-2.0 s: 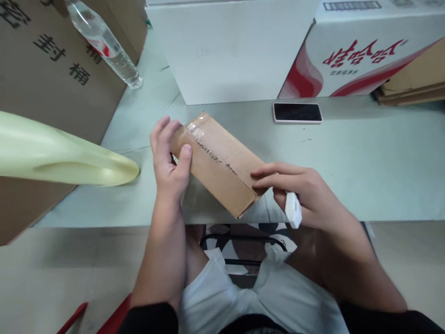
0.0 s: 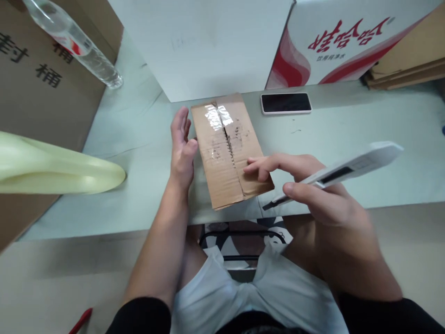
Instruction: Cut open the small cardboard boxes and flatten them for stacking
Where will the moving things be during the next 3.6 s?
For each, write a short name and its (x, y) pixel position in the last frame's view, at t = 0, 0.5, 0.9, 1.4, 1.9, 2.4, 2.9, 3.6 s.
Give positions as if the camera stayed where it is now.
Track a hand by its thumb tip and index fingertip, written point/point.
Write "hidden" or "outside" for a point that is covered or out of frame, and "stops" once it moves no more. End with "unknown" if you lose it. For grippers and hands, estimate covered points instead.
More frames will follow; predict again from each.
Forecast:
small brown cardboard box: (231, 151) (243, 169) (259, 204) stops
white utility knife: (337, 174) (355, 185) (339, 176) (315, 192) (312, 191) (306, 191) (316, 196) (337, 205)
left hand: (197, 140)/(190, 111) (223, 169)/(222, 140) (233, 177)/(236, 152) (230, 181)/(239, 161) stops
right hand: (276, 187)/(260, 188) (313, 164)/(288, 183) (278, 153)/(274, 155) (257, 166)/(258, 166) (256, 166)/(260, 168) (254, 165)/(258, 167) (261, 171)/(262, 173) (269, 186)/(272, 197)

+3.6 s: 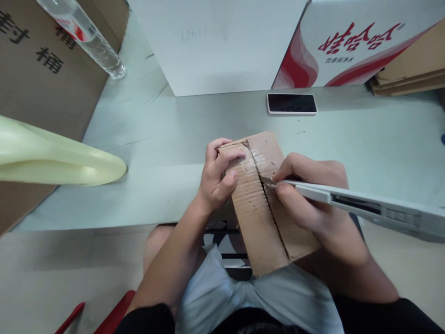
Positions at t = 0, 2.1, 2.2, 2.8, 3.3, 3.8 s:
small brown cardboard box: (269, 203) (219, 153) (205, 153) (210, 128) (217, 127) (220, 129)
white utility knife: (351, 204) (272, 175) (279, 170) (303, 153) (286, 160) (285, 161)
right hand: (279, 183)/(283, 194) (241, 176)/(259, 156) (246, 170)/(266, 151) (285, 135)/(298, 140) (264, 153)/(285, 145) (261, 154)/(285, 146)

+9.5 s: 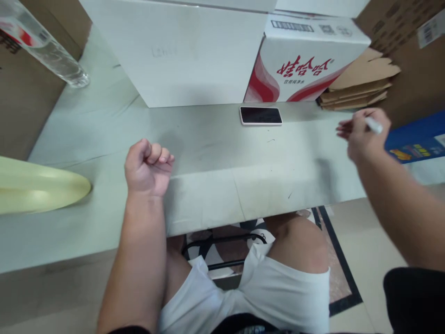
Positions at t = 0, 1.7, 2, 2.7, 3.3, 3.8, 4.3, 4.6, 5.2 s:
small brown cardboard box: hidden hidden hidden outside (21, 87) (108, 188) (183, 158) (175, 164) (167, 170)
white utility knife: (373, 124) (294, 234) (309, 232) (167, 146) (129, 92) (285, 230) (295, 213) (277, 219) (297, 219)
left hand: (145, 137)/(141, 162) (368, 312)/(344, 292) (259, 228)/(258, 224) (85, 152)/(105, 162) (67, 155)/(80, 170) (63, 148)/(94, 128) (103, 145)/(134, 155) (109, 141)/(135, 154) (138, 147)/(124, 128)
right hand: (334, 121)/(340, 125) (277, 220)/(277, 223) (285, 215)/(287, 216) (134, 140)/(140, 136) (102, 102)/(93, 98) (255, 217)/(222, 213) (255, 208)/(236, 179) (240, 211)/(219, 190) (255, 211)/(244, 212)

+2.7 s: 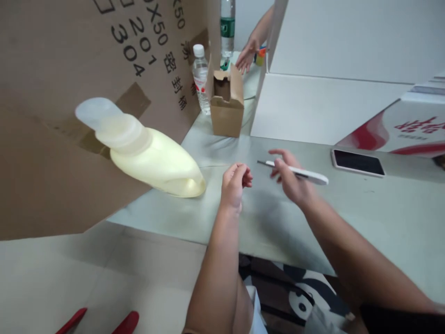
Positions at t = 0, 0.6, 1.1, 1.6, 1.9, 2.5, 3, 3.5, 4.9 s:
small brown cardboard box: (227, 104) (234, 118) (387, 219) (395, 203) (368, 202) (375, 207) (334, 202) (294, 197) (306, 201)
white utility knife: (296, 172) (271, 124) outside outside outside outside outside outside outside
left hand: (247, 163)/(246, 172) (233, 162)/(235, 173) (252, 160)/(252, 147) (267, 162)/(280, 174) (279, 163)/(273, 172) (283, 169)/(267, 150) (280, 172)/(285, 167) (249, 164)/(259, 156) (257, 171)/(265, 158)
right hand: (273, 160)/(265, 156) (249, 127)/(241, 124) outside/(427, 267) (405, 267)/(400, 229) (366, 259)/(344, 228) (395, 269)/(385, 264) (428, 260)/(430, 249) (414, 256)/(396, 236) (441, 237)/(426, 229)

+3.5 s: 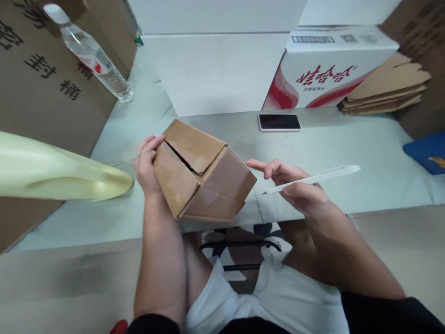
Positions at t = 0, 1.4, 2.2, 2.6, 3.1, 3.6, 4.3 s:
small brown cardboard box: (203, 173) (212, 174) (229, 134) (248, 160) (235, 178) (266, 203) (261, 204)
white utility knife: (313, 179) (319, 167) (318, 186) (338, 204) (331, 247) (315, 185) (300, 191)
left hand: (153, 151)/(164, 141) (161, 157)/(169, 142) (198, 156)/(217, 171) (220, 181)/(217, 193) (207, 165)/(202, 142) (241, 186)/(246, 161) (236, 185)/(244, 170)
right hand: (279, 195)/(265, 183) (301, 174)/(292, 171) (295, 198)/(264, 166) (296, 204)/(267, 188) (271, 263)/(238, 237) (285, 170)/(267, 169) (262, 177)/(254, 171)

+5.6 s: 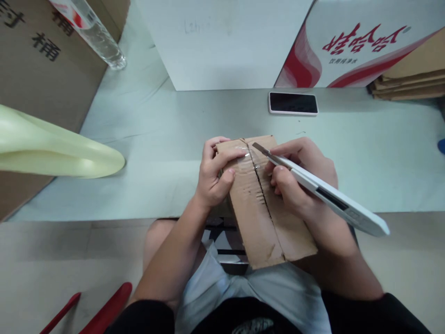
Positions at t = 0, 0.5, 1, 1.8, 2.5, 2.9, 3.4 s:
white utility knife: (323, 191) (322, 193) (318, 192) (310, 192) (313, 189) (317, 193) (317, 196)
right hand: (271, 166)/(270, 162) (268, 168)/(267, 164) (269, 168)/(266, 163) (266, 171)/(260, 165) (265, 165)/(257, 156) (266, 169)/(263, 164) (267, 171)/(263, 167)

